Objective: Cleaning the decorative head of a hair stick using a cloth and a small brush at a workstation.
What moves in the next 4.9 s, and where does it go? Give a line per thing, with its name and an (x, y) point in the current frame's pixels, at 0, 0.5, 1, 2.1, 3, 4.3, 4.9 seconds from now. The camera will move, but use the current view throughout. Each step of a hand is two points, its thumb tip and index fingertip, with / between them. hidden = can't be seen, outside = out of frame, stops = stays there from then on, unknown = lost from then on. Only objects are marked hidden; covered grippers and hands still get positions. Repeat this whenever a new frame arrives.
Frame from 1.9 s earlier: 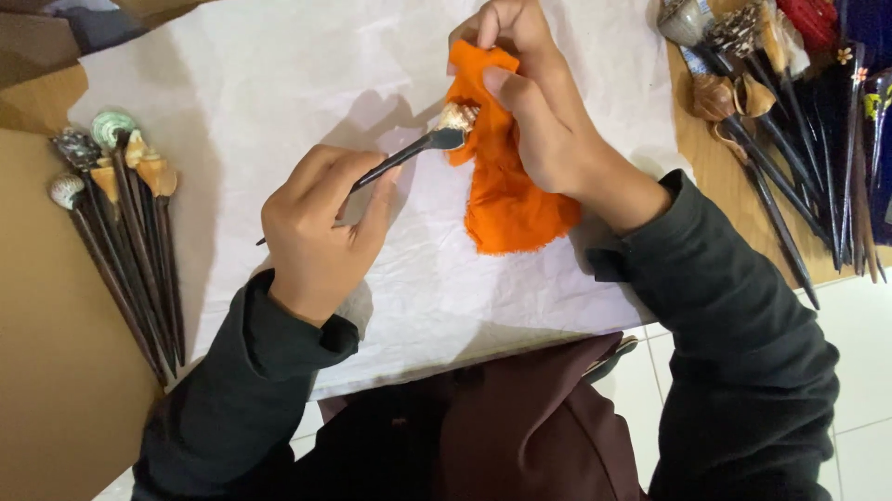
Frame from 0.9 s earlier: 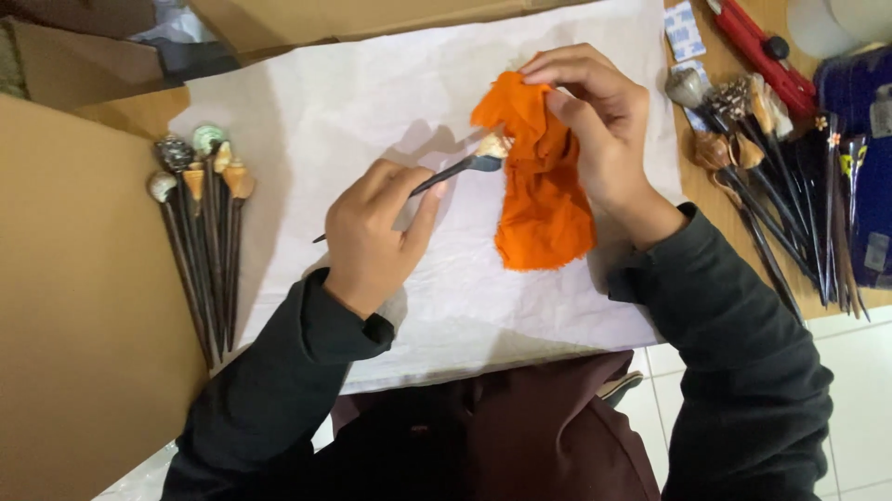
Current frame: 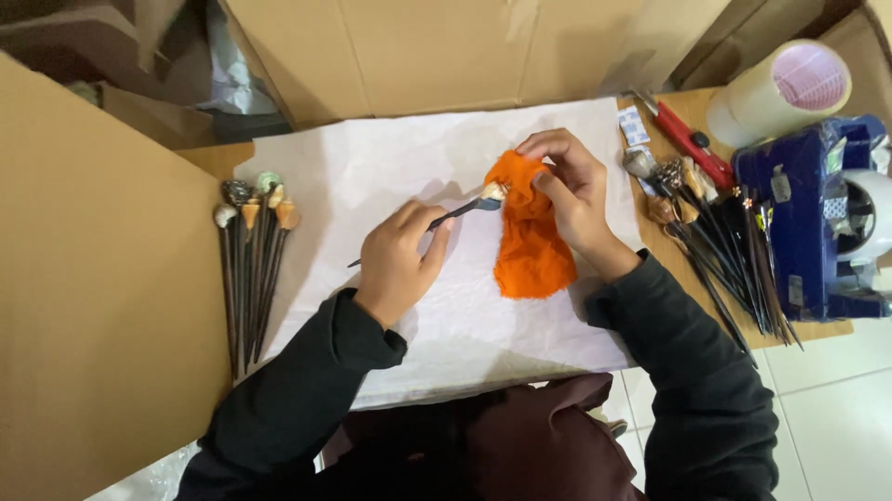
orange cloth: (530, 228) (515, 255) (521, 243) (521, 249) (523, 253) stops
right hand: (535, 175)/(529, 156) (489, 200)/(476, 187) (503, 194)/(480, 167) (502, 193)/(483, 192) (498, 201)/(485, 195) (488, 208)/(468, 196) (492, 201)/(475, 196)

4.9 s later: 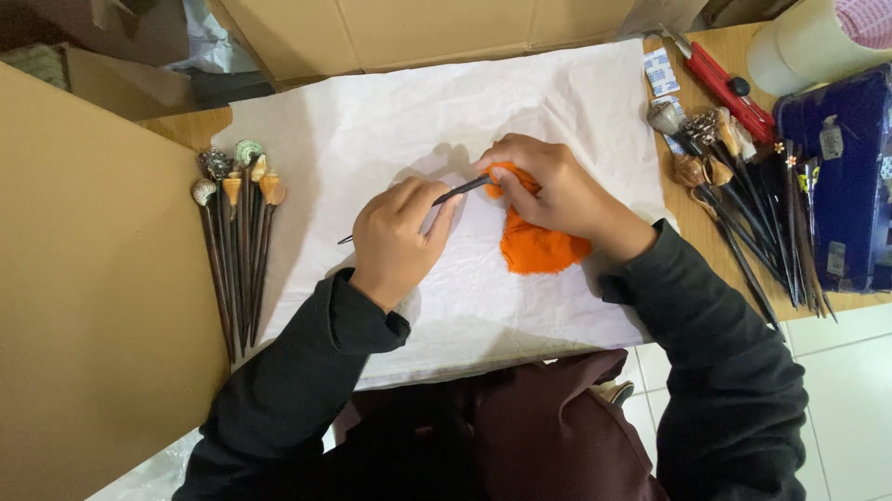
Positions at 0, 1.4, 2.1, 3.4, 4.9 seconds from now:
orange cloth: (532, 231) (535, 230) (536, 214) (535, 203) (531, 209)
right hand: (496, 169)/(475, 163) (489, 169)/(482, 148) (539, 142)/(499, 134) (541, 140)/(522, 124) (502, 140)/(494, 158)

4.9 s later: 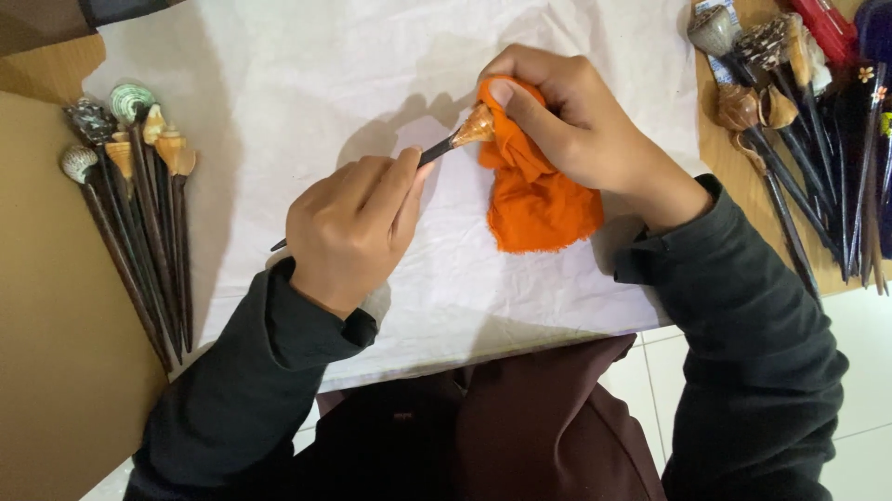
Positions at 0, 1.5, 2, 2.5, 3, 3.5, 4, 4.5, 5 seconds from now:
left hand: (427, 164)/(415, 156) (435, 171)/(433, 163) (427, 163)/(426, 162) (426, 165)/(425, 164) (433, 168)/(432, 166) (425, 168)/(427, 158) (418, 162)/(416, 156) (429, 169)/(430, 164) (420, 166)/(420, 159)
right hand: (492, 82)/(480, 108) (500, 77)/(512, 120) (487, 111)/(468, 114) (485, 122)/(470, 113) (494, 90)/(508, 127) (492, 89)/(480, 105) (498, 87)/(471, 94) (508, 66)/(504, 114) (532, 77)/(534, 58)

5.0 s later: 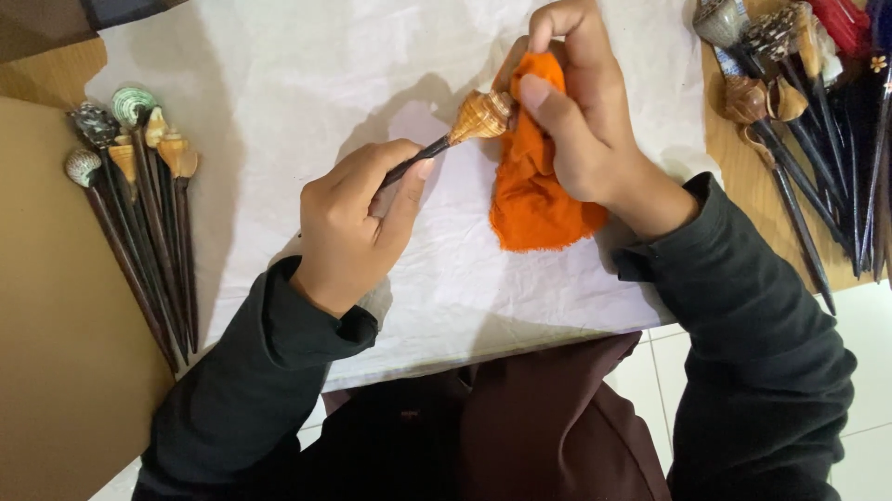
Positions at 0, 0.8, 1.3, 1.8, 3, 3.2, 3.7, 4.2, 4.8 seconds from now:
shell-topped dark hair stick: (418, 159) (412, 156) (411, 164) (432, 168) (444, 187) (442, 175) (427, 180) (437, 216) (446, 209)
orange cloth: (534, 167) (532, 180) (526, 209) (526, 196) (534, 203) (542, 185) (516, 194) (534, 240) (536, 237)
left hand: (420, 166)/(421, 159) (417, 163)/(417, 159) (424, 167)/(424, 160) (440, 173)/(436, 163) (458, 191)/(451, 176) (458, 182)/(447, 169) (451, 182)/(444, 164) (451, 202)/(459, 202) (464, 207)/(460, 205)
right hand: (532, 75)/(534, 56) (506, 78)/(509, 101) (460, 144)/(446, 118) (478, 99)/(485, 133) (477, 113)/(505, 168) (506, 64)/(523, 127) (515, 180)/(506, 166) (467, 164)/(505, 172) (488, 137)/(535, 184)

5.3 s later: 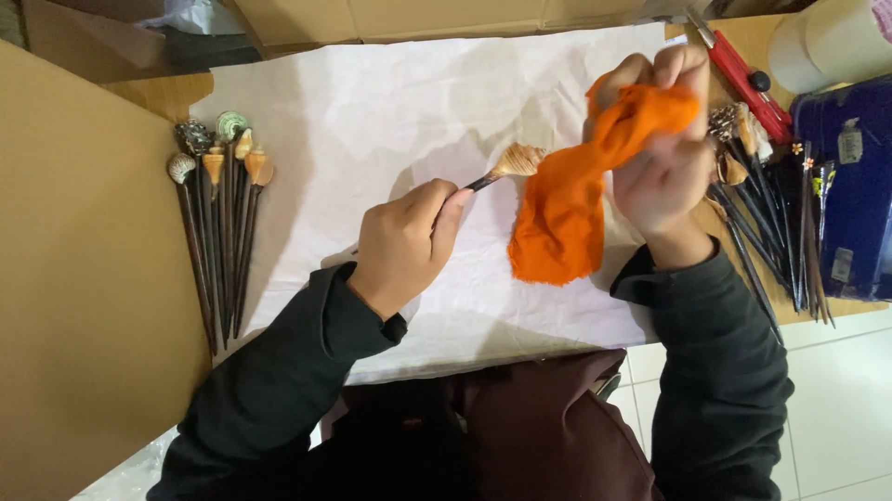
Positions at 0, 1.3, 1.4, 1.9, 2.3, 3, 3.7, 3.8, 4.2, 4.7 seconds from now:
shell-topped dark hair stick: (463, 192) (457, 196) (456, 198) (456, 196) (455, 197) (454, 197) (452, 195) (452, 194) (448, 197) (440, 198)
orange cloth: (580, 181) (552, 216) (551, 226) (547, 225) (545, 229) (545, 221) (547, 216) (548, 214) (546, 214) (543, 218)
right hand: (682, 127)/(657, 88) (567, 147)/(568, 116) (564, 149)/(565, 125) (534, 145)/(538, 162) (536, 150)/(547, 168) (535, 138)/(543, 154) (560, 132)/(565, 117) (577, 128)/(579, 108) (568, 137)/(557, 123) (538, 145)/(532, 158)

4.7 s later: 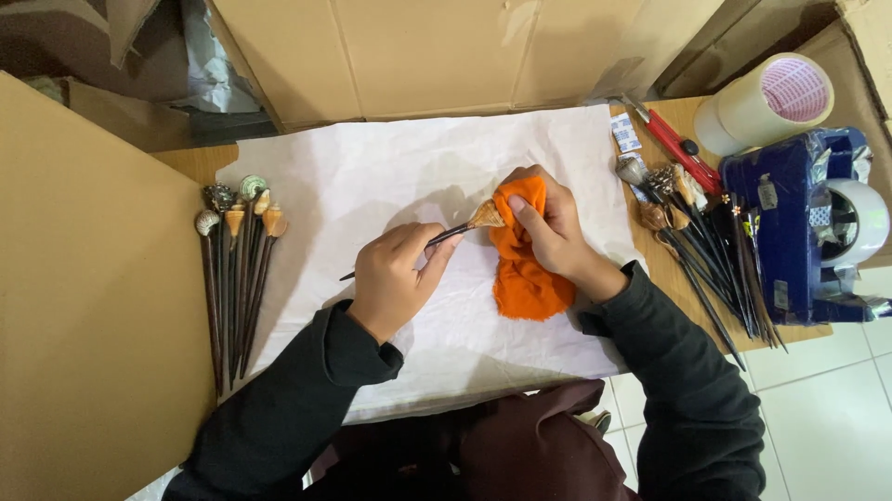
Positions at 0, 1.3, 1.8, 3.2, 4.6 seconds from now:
right hand: (516, 195)/(512, 205) (500, 198)/(504, 208) (498, 195)/(492, 213) (500, 198)/(478, 198) (498, 193)/(476, 205)

